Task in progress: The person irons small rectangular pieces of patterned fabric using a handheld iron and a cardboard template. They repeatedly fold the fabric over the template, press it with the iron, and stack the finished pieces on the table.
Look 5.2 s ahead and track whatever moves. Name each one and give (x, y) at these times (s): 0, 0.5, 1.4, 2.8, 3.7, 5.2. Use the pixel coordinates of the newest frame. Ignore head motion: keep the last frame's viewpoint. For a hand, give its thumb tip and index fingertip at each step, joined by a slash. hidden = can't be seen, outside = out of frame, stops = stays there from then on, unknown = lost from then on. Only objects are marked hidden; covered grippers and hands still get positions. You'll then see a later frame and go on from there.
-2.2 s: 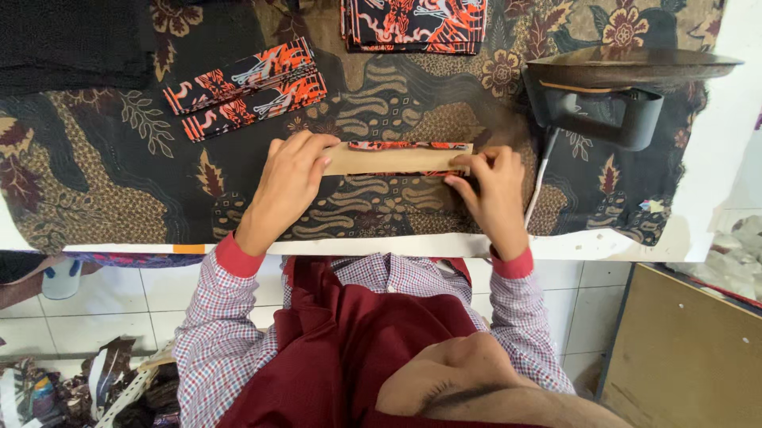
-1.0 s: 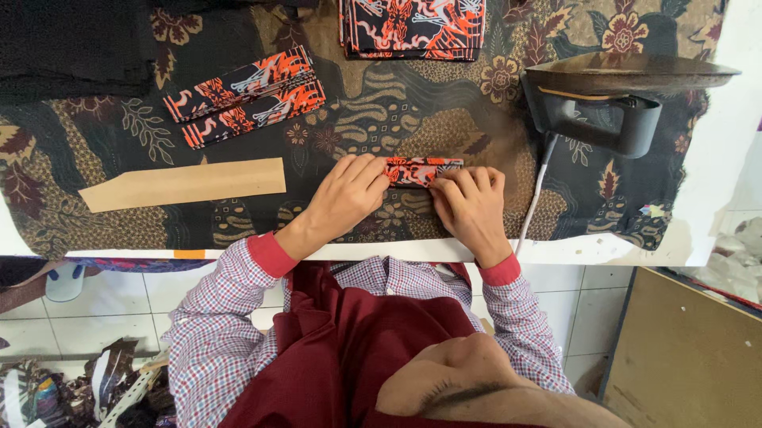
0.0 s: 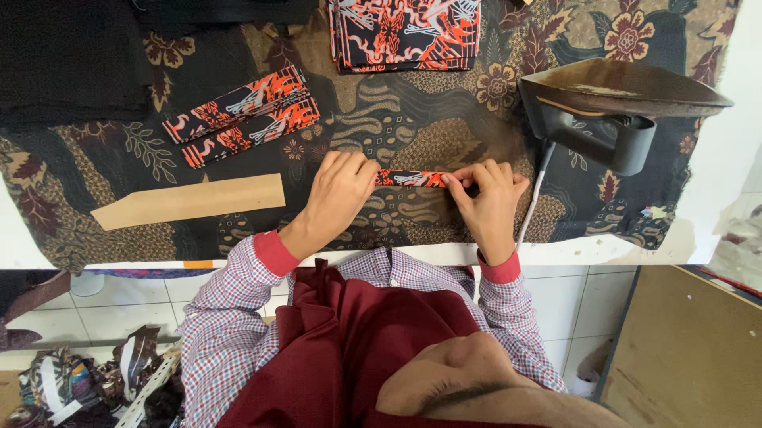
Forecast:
clothes iron with grey handle: (607, 113) (607, 113) (500, 197) (450, 189) (444, 189) (623, 64)
orange and black patterned fabric piece: (399, 178) (398, 178) (401, 176) (380, 180) (370, 180) (292, 156)
left hand: (373, 177)/(375, 170) (401, 193)/(419, 174) (397, 193)/(419, 171) (352, 177)/(337, 173) (343, 181)/(338, 172) (230, 169)/(226, 165)
right hand: (445, 178)/(457, 180) (446, 176)/(460, 180) (487, 212)/(512, 198) (444, 212)/(462, 197) (430, 210)/(452, 191) (349, 146)/(344, 133)

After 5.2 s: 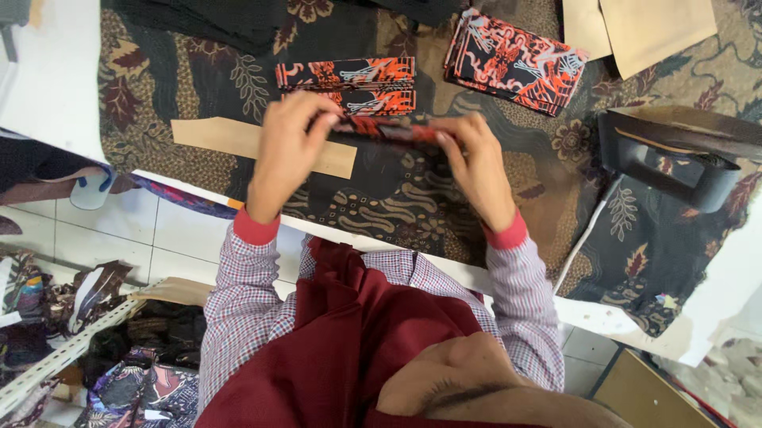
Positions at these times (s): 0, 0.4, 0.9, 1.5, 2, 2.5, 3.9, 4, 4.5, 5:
tan cardboard template strip: (264, 145) (264, 145) (264, 145) (264, 145) (264, 145) (289, 167) (446, 177) stops
orange and black patterned fabric piece: (381, 130) (348, 104) stops
orange and black patterned fabric piece: hidden hidden (522, 60) (529, 60) (467, 169) (469, 182) (468, 182) (468, 182) (470, 180) (471, 176)
left hand: (333, 117)/(331, 112) (305, 95)/(286, 82) (482, 77)/(483, 72) (504, 47)/(505, 41) (425, 190)/(429, 178) (328, 171)/(323, 160) (407, 161)/(405, 146) (407, 162)/(405, 150) (446, 210)/(455, 198) (456, 202)/(459, 186)
right hand: (441, 137)/(441, 125) (410, 101)/(433, 88) (540, 106)/(548, 83) (535, 95)/(553, 79) (508, 202)/(506, 190) (489, 220)/(500, 205) (517, 191)/(550, 188) (517, 191)/(550, 188) (515, 208)/(511, 194) (504, 207)/(512, 201)

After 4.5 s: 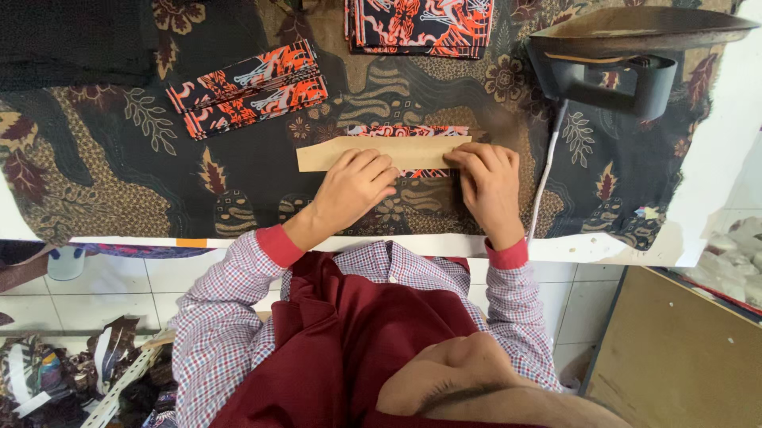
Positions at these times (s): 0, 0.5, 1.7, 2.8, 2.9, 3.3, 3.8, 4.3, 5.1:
clothes iron with grey handle: (617, 59) (617, 59) (617, 59) (506, 153) (479, 170) (451, 168) (425, 134) (405, 116) (422, 180)
left hand: (389, 191)/(393, 175) (398, 178)/(395, 161) (433, 163)/(440, 136) (416, 161)/(433, 136) (418, 159)/(432, 136) (392, 171)/(386, 129) (342, 159)/(351, 149) (357, 181)/(349, 168) (342, 166)/(339, 164)
right hand: (461, 168)/(452, 155) (450, 169)/(456, 160) (452, 167)/(457, 136) (525, 167)/(533, 155) (489, 180)/(505, 179) (460, 176)/(488, 172) (406, 150)/(440, 133) (389, 139)/(420, 120) (402, 199)/(428, 185)

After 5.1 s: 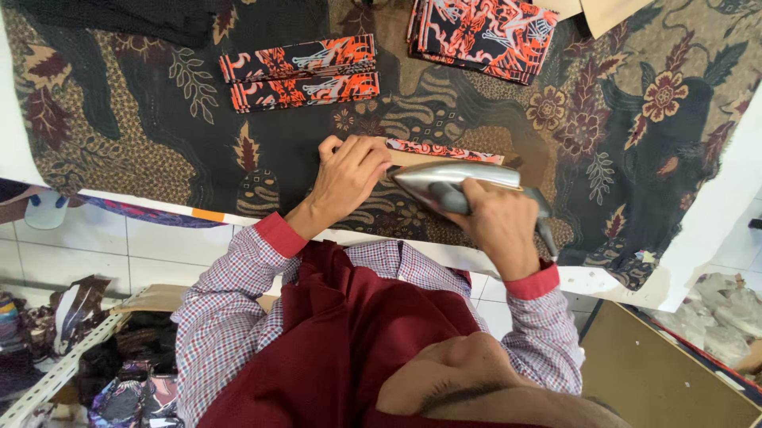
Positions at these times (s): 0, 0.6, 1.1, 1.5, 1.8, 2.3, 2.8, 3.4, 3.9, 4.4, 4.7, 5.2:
clothes iron with grey handle: (464, 194) (533, 178) (646, 153) (646, 153) (646, 153) (646, 153) (646, 153) (646, 153) (646, 153) (646, 153) (657, 156) (542, 194)
tan cardboard template strip: (419, 160) (417, 158) (415, 161) (375, 156) (282, 145) (271, 151) stops
left hand: (386, 164)/(384, 162) (381, 160)/(380, 128) (384, 158)/(391, 140) (337, 148)/(349, 134) (232, 137)/(234, 119) (413, 189)/(425, 177) (427, 177)/(435, 166) (426, 156)/(431, 146) (450, 177)/(468, 160) (460, 183)/(476, 157) (452, 182)/(476, 159) (446, 184)/(465, 163)
right hand: (439, 208)/(467, 199) (545, 187)/(556, 179) (572, 193)/(590, 191) (490, 188)/(500, 186) (495, 188)/(502, 180) (471, 197)/(475, 182) (482, 182)/(489, 169) (492, 169)/(504, 172) (496, 167)/(507, 170) (502, 171)/(516, 175) (597, 183)/(634, 178) (532, 209)/(553, 191)

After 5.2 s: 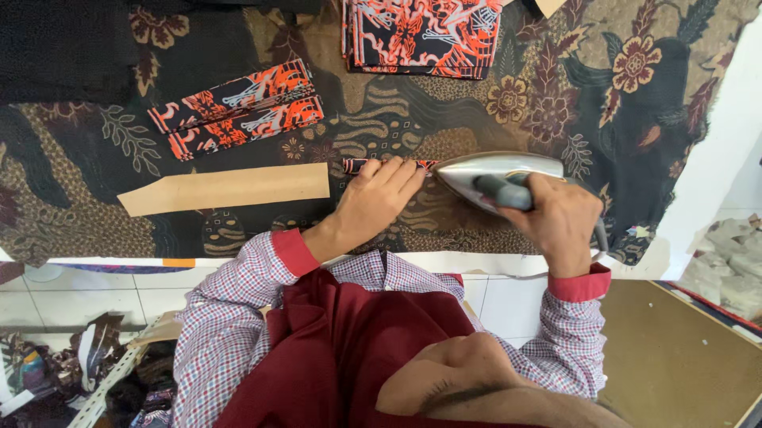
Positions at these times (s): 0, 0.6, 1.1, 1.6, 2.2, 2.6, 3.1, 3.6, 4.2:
clothes iron with grey handle: (506, 185) (484, 182) (484, 186) (457, 183) (407, 168) (473, 179) (611, 130) (627, 104) (627, 104)
orange and black patterned fabric piece: (404, 168) (376, 174) (371, 173) (360, 171) (365, 180) (368, 186) (389, 203) (366, 235) (165, 227)
left hand: (405, 191)/(421, 167) (366, 177)/(355, 167) (353, 173)/(339, 170) (351, 169)/(336, 165) (323, 177)/(329, 164) (356, 170)/(346, 159) (360, 169)/(357, 157) (356, 178)/(360, 169) (180, 146)/(161, 143)
right hand: (500, 202)/(517, 180) (477, 203)/(493, 178) (479, 206)/(497, 182) (447, 200)/(463, 183) (389, 190)/(416, 175) (457, 192)/(486, 186) (631, 150)/(620, 143) (456, 191)/(462, 164) (300, 111)/(313, 88)

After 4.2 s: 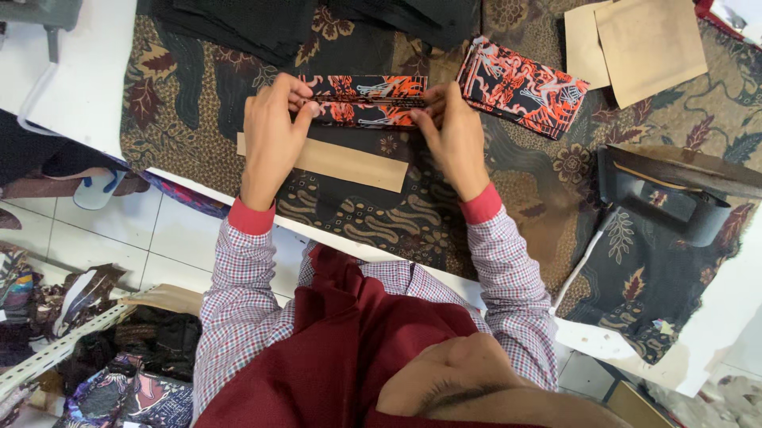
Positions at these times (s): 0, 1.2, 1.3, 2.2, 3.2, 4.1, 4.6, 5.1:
tan cardboard template strip: (324, 160) (324, 160) (324, 160) (324, 160) (352, 183) (455, 200) stops
orange and black patterned fabric piece: (363, 114) (417, 121) stops
orange and black patterned fabric piece: (523, 88) (536, 89) (536, 90) (539, 89) (480, 206) stops
left hand: (316, 104)/(306, 96) (487, 91)/(494, 86) (496, 84)/(495, 82) (513, 69)/(518, 62) (398, 197)/(397, 192) (420, 178)/(421, 168) (423, 178)/(428, 173) (449, 223)/(460, 213)
right hand: (415, 111)/(432, 98) (544, 132)/(554, 112) (540, 132)/(555, 112) (541, 120)/(555, 111) (487, 247)/(505, 234) (517, 228)/(548, 224) (520, 229)/(550, 224) (514, 232)/(514, 218)

